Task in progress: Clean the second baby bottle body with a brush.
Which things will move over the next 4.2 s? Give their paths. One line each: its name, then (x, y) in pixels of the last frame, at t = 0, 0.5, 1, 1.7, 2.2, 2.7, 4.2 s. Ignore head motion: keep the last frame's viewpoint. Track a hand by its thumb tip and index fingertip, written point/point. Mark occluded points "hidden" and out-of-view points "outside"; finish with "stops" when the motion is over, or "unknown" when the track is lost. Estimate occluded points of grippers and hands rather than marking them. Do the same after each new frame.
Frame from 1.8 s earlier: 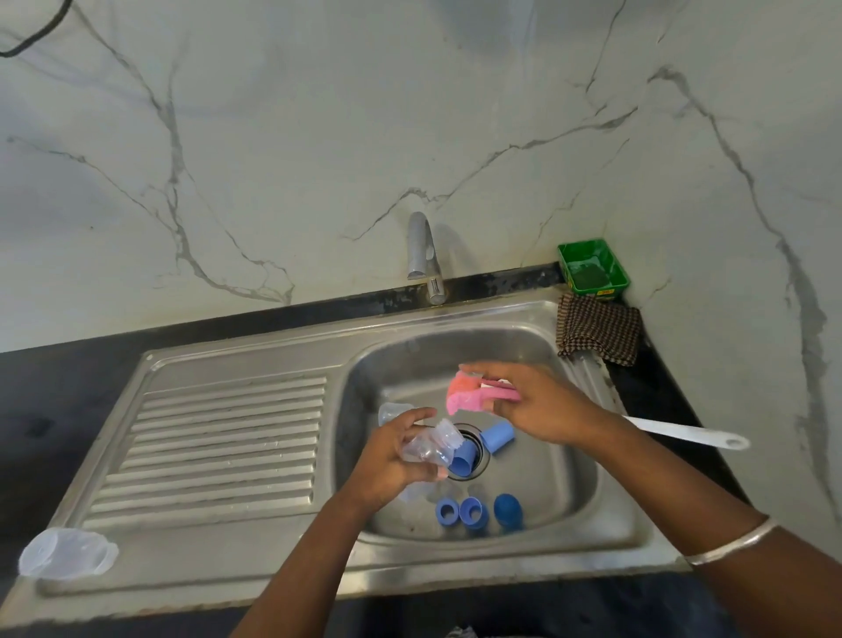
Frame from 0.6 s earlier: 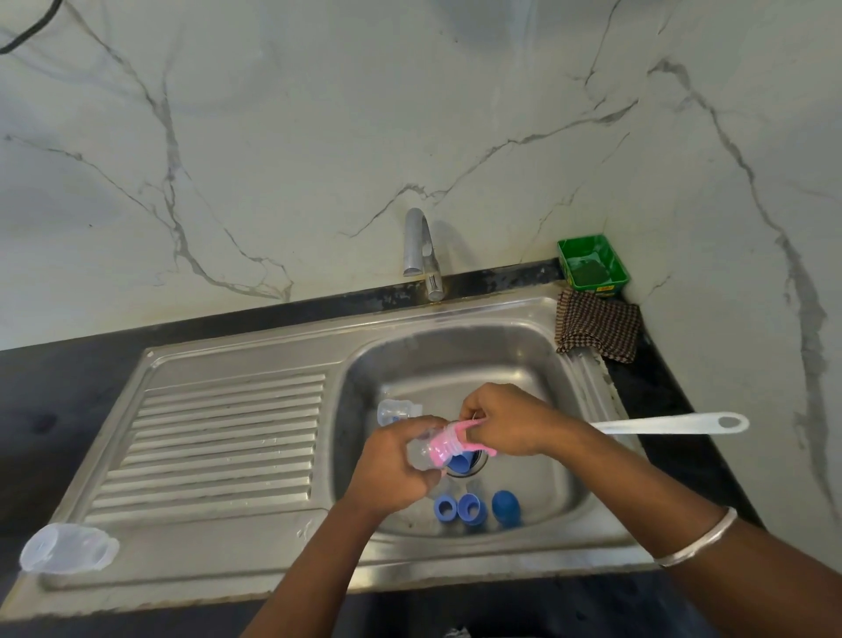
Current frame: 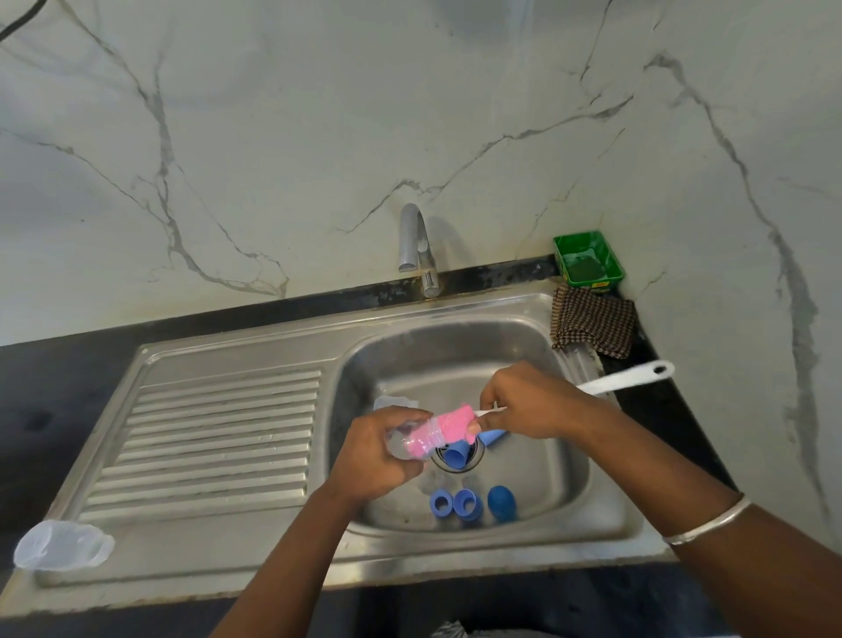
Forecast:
clear baby bottle body: (412, 441) (401, 434) (386, 428) (368, 411) (387, 414) (356, 442) (381, 420)
pink sponge bottle brush with white handle: (459, 424) (424, 426) (408, 427) (390, 410) (406, 408) (399, 423) (512, 389)
left hand: (427, 465)/(437, 414) (417, 462)/(417, 413) (388, 456)/(407, 413) (370, 449)/(385, 393) (376, 424)/(401, 397) (361, 462)/(381, 442) (397, 453)/(394, 406)
right hand: (470, 428)/(487, 426) (451, 419)/(454, 419) (443, 431)/(427, 435) (414, 412)/(423, 415) (416, 411)/(419, 422) (455, 410)/(420, 407) (545, 413)/(540, 409)

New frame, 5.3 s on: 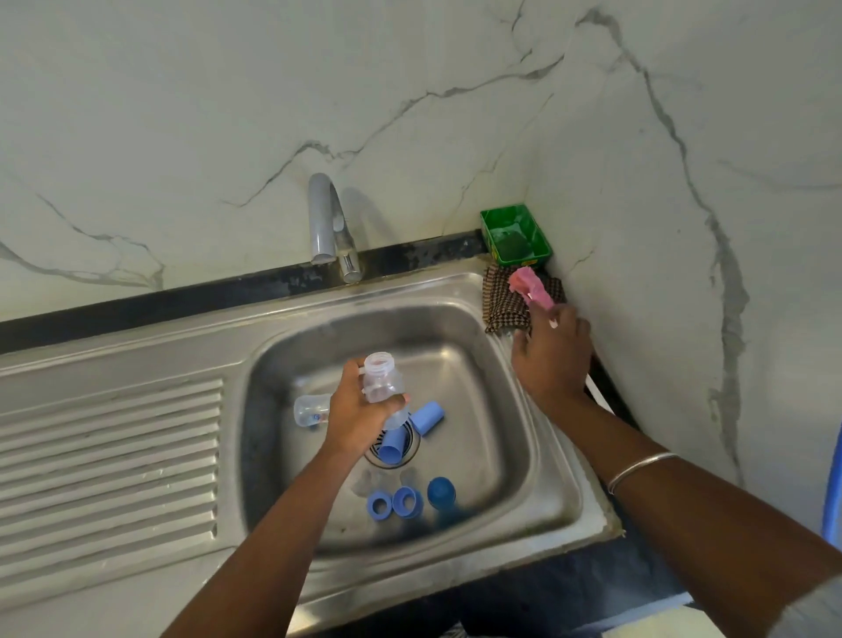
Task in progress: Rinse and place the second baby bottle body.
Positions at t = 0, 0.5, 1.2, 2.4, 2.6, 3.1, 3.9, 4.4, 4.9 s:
clear baby bottle body: (383, 387) (356, 339) (348, 326) (366, 347) (368, 346) (350, 350) (359, 354) (352, 342) (362, 360)
chrome faucet handle: (349, 263) (366, 267) (349, 273) (339, 265) stops
left hand: (409, 397)/(380, 370) (381, 353)/(360, 323) (376, 346)/(357, 310) (371, 341)/(373, 335) (359, 327)/(362, 334) (333, 361)/(343, 364) (337, 387)/(345, 355) (370, 365)/(361, 331) (344, 368)/(368, 336)
right hand: (524, 338)/(538, 312) (364, 267)/(364, 264) (341, 267)/(344, 280) (373, 335)/(361, 351) (367, 326)/(359, 341) (340, 364)/(346, 341) (346, 356)/(359, 337) (371, 291)/(366, 285) (344, 262)/(352, 270)

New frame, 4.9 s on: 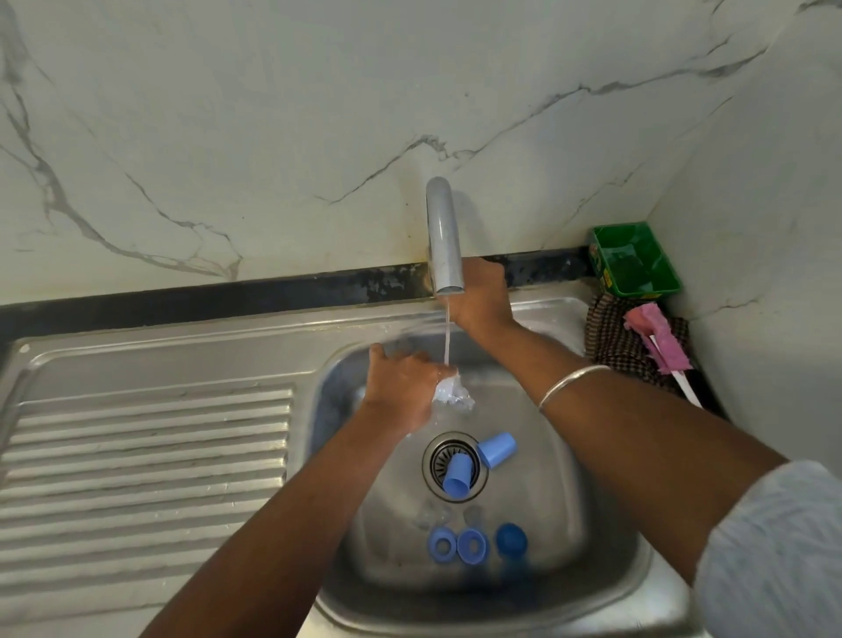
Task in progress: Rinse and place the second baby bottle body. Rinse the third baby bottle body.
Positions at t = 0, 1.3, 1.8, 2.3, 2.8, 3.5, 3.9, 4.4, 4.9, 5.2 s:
clear baby bottle body: (447, 389) (416, 461) (417, 485) (319, 517) outside outside outside stops
left hand: (424, 393)/(453, 359) (382, 483)/(385, 461) (389, 517)/(386, 468) (345, 550)/(316, 515) outside outside outside (285, 530)/(272, 515) (348, 450)/(343, 436) (351, 444)/(347, 423)
right hand: (442, 277)/(448, 286) (406, 476)/(423, 442) (405, 498)/(425, 463) (293, 526)/(315, 483) (206, 618)/(199, 574) (235, 612)/(213, 587) (257, 591)/(247, 555) (368, 475)/(362, 468) (386, 442)/(393, 403) (393, 427)/(387, 396)

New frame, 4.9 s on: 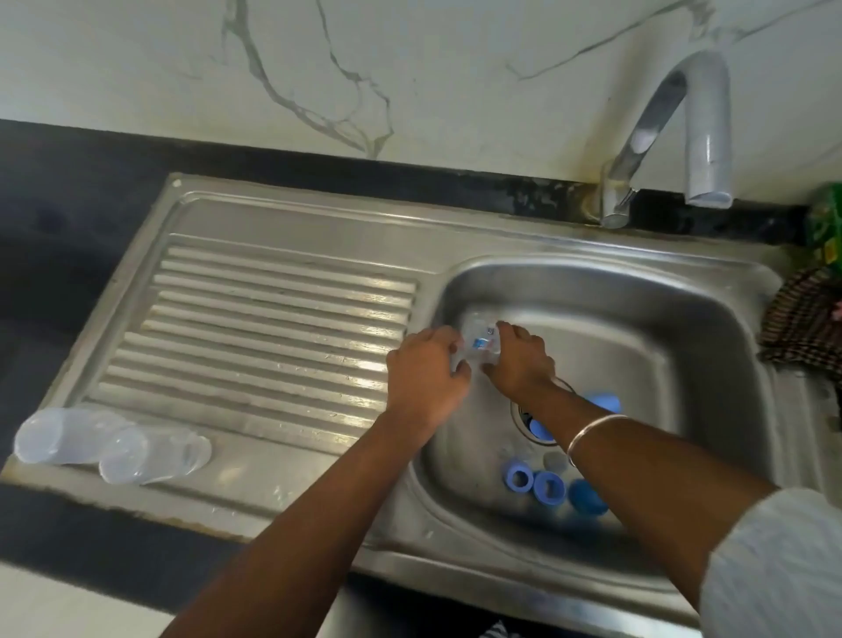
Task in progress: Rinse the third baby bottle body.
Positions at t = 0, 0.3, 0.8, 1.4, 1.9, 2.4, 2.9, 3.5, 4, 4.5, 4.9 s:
clear baby bottle body with blue print: (480, 342) (480, 339) (532, 354) (572, 357) (591, 308) (595, 298) (593, 299) (590, 319) (569, 324) (589, 332) (586, 322)
left hand: (462, 362)/(458, 346) (465, 356)/(463, 336) (519, 389)/(516, 325) (605, 337)/(568, 347) (622, 324)/(599, 281) (620, 332)/(604, 279) (617, 334)/(606, 283) (595, 294)/(604, 292) (562, 314)/(565, 326) (536, 329)/(541, 333) (558, 352)/(567, 314)
right hand: (485, 366)/(498, 331) (492, 354)/(493, 322) (507, 372)/(540, 344) (641, 265)/(645, 256) (619, 203)/(609, 204) (599, 209)/(608, 225) (645, 223)/(628, 218) (611, 288)/(593, 295) (571, 304)/(568, 314) (572, 353)/(586, 318) (565, 336)/(588, 302)

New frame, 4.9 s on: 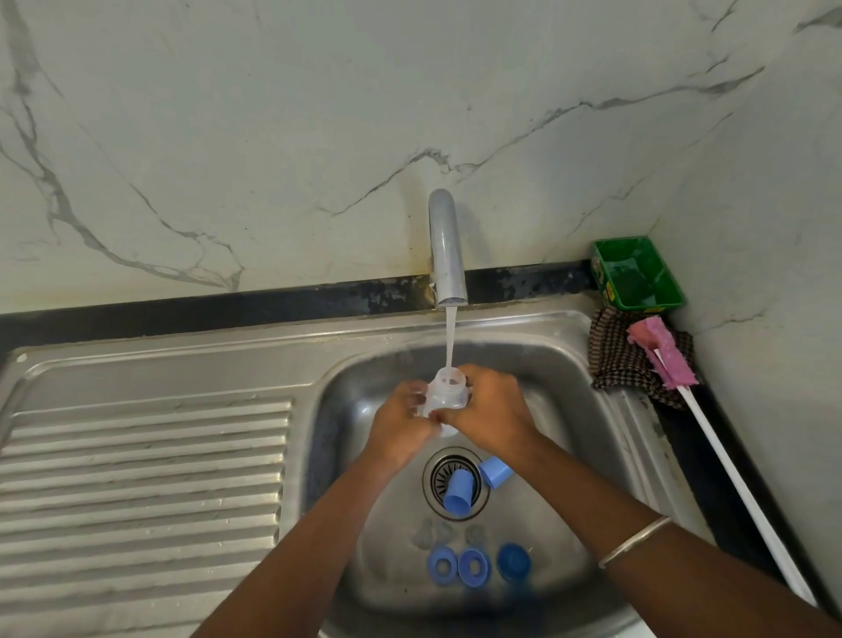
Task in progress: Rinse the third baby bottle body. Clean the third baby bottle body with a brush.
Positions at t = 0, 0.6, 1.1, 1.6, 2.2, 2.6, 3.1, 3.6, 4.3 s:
clear baby bottle body with blue print: (446, 397) (446, 388) (439, 428) (434, 509) (475, 521) (512, 506) (555, 481) (525, 482) (447, 508)
pink sponge bottle brush with white handle: (674, 366) (674, 366) (674, 366) (674, 366) (674, 366) (674, 366) (668, 354) (655, 341) (448, 455)
left hand: (433, 430)/(431, 393) (463, 415)/(446, 371) (425, 452)/(416, 413) (467, 493)/(444, 497) (449, 498)/(453, 527) (527, 459)/(533, 508) (555, 445)/(564, 469) (519, 431)/(543, 463) (448, 468)/(465, 478)
right hand: (430, 415)/(444, 378) (432, 299)/(438, 305) (444, 280)/(448, 295) (501, 442)/(504, 462) (471, 499)/(477, 480) (504, 506)/(508, 450) (674, 377)/(695, 364) (660, 406)/(680, 344) (464, 489)/(446, 437)

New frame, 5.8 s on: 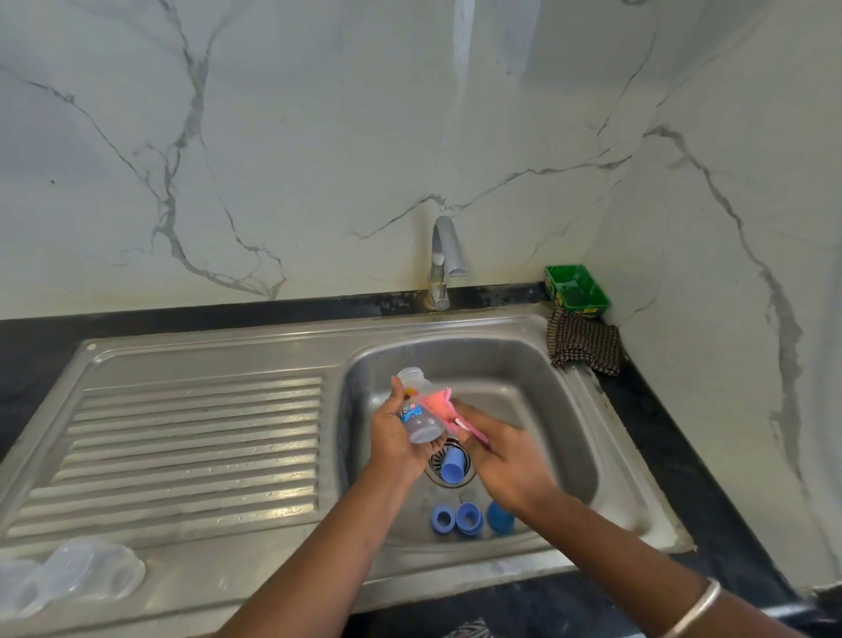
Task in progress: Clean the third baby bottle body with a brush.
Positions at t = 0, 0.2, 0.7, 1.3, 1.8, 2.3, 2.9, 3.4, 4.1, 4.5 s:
clear baby bottle body with blue print: (418, 409) (438, 412) (427, 413) (432, 413) (428, 407) (435, 411) (416, 410) (428, 415) (427, 440) (470, 459)
pink sponge bottle brush with white handle: (453, 417) (467, 399) (458, 410) (464, 423) (457, 414) (462, 403) (445, 415) (447, 413) (481, 422) (462, 415)
left hand: (406, 376)/(431, 387) (416, 391)/(439, 401) (419, 378)/(448, 395) (438, 383)/(461, 401) (436, 370)/(452, 394) (426, 376)/(451, 399) (405, 385)/(427, 399) (412, 394)/(436, 407) (417, 407)/(430, 423) (498, 448)/(488, 436)
right hand: (462, 430)/(444, 392) (470, 407)/(456, 375) (461, 422)/(449, 385) (466, 433)/(453, 402) (460, 420)/(447, 390) (460, 407)/(451, 381) (450, 429)/(443, 386) (464, 426)/(451, 386) (481, 429)/(476, 400) (484, 420)/(457, 393)

